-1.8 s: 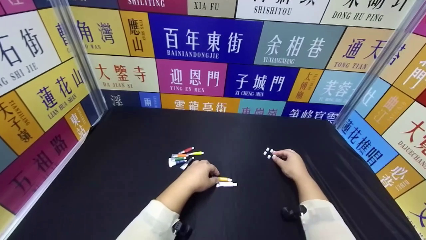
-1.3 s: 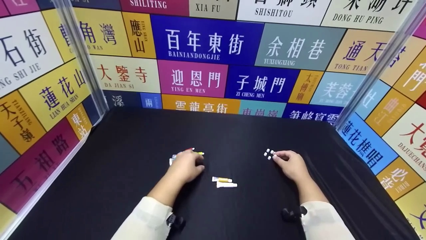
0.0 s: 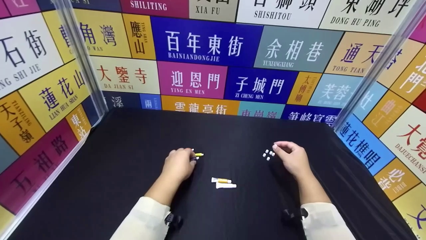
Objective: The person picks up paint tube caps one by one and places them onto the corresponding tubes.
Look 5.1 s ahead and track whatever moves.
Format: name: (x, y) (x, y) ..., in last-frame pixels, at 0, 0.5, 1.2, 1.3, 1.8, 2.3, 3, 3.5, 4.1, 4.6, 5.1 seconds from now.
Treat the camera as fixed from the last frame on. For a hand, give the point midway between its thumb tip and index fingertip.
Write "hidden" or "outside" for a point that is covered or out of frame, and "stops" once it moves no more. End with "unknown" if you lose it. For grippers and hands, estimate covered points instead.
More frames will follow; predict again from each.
black paint tube: (194, 159) (200, 149) (218, 148) (221, 150) (228, 156) (234, 162) stops
small white cap: (274, 147) (272, 141) (268, 144) (267, 146) (260, 154) (252, 159) (248, 162) (248, 161) (249, 164) (250, 163) (247, 160)
left hand: (199, 157) (207, 146) (227, 145) (229, 146) (239, 153) (244, 158) stops
right hand: (278, 142) (275, 136) (271, 140) (270, 142) (263, 151) (256, 157) (252, 161) (252, 160) (255, 162) (257, 160) (254, 156)

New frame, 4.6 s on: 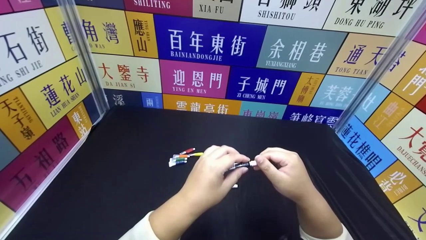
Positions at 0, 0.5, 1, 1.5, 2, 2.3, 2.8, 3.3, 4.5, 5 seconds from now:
black paint tube: (241, 165) (238, 163) (238, 164) (240, 164) (239, 163) (239, 163) (238, 162) (238, 162) (238, 158) (236, 154)
small white cap: (253, 163) (250, 161) (250, 161) (252, 162) (251, 161) (251, 160) (250, 160) (250, 160) (250, 155) (248, 151)
left hand: (252, 162) (250, 160) (251, 160) (251, 161) (251, 160) (251, 159) (250, 158) (250, 159) (247, 155) (240, 151)
right hand: (260, 160) (257, 157) (254, 160) (256, 161) (256, 157) (257, 158) (255, 159) (254, 158) (253, 153) (255, 149)

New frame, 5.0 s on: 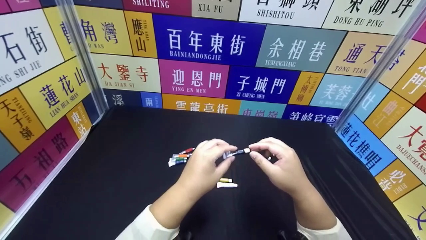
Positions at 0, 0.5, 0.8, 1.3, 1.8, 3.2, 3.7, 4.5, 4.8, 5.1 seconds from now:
black paint tube: (235, 153) (226, 158) (221, 165) (217, 172) (217, 175) stops
small white cap: (247, 151) (235, 157) (229, 166) (224, 172) (223, 176) stops
left hand: (240, 151) (229, 156) (223, 162) (219, 169) (218, 171) (219, 173) (219, 174) (218, 172) (209, 162) (198, 157)
right hand: (254, 148) (270, 136) (277, 132) (281, 138) (282, 143) (279, 151) (279, 151) (273, 155) (274, 153) (275, 152)

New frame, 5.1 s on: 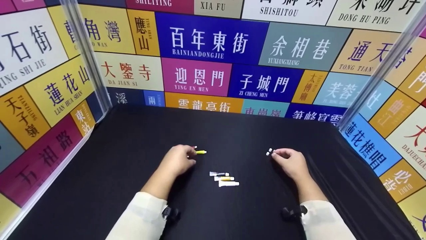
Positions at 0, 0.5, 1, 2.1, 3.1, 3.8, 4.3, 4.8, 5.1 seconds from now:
blue paint tube: (181, 160) (185, 159) (182, 160) (189, 155) (211, 149) (220, 154) (226, 160) (227, 167) (231, 171)
small white cap: (273, 155) (274, 150) (268, 147) (264, 144) (265, 150) (268, 161) (269, 168) (266, 174) (265, 172)
left hand: (200, 155) (192, 155) (185, 159) (194, 154) (220, 146) (231, 150) (239, 155) (244, 162) (248, 166)
right hand: (277, 151) (277, 145) (272, 142) (268, 140) (270, 146) (272, 158) (272, 165) (269, 170) (269, 170)

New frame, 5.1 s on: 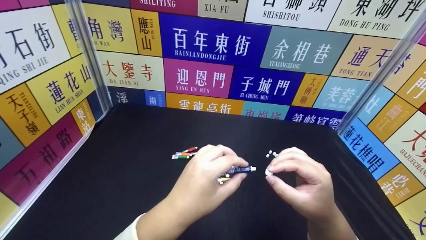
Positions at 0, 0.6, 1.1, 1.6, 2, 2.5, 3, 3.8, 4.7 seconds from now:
small white cap: (268, 173) (264, 170) (259, 171) stops
right hand: (272, 171) (267, 168) (262, 169) (262, 168) (261, 169) (261, 170) (262, 168) (263, 167) (261, 165)

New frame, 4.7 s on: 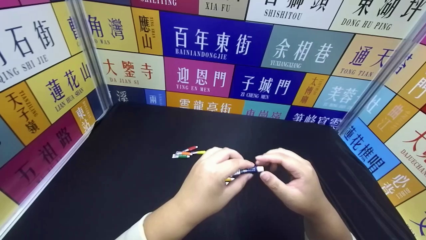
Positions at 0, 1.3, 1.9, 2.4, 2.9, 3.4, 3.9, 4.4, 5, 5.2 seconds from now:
blue paint tube: (246, 171) (244, 167) (244, 162) (237, 153) (227, 150) (223, 151) (218, 158) (215, 166) (216, 170) (216, 171)
small white cap: (260, 169) (259, 166) (259, 160) (249, 152) (239, 148) (233, 150) (228, 158) (223, 166) (222, 172) (223, 171)
left hand: (257, 168) (255, 164) (251, 159) (242, 151) (233, 147) (226, 148) (221, 155) (216, 164) (216, 167) (216, 168)
right hand: (262, 165) (261, 163) (264, 159) (265, 152) (267, 147) (272, 137) (280, 133) (283, 123) (289, 123) (290, 125)

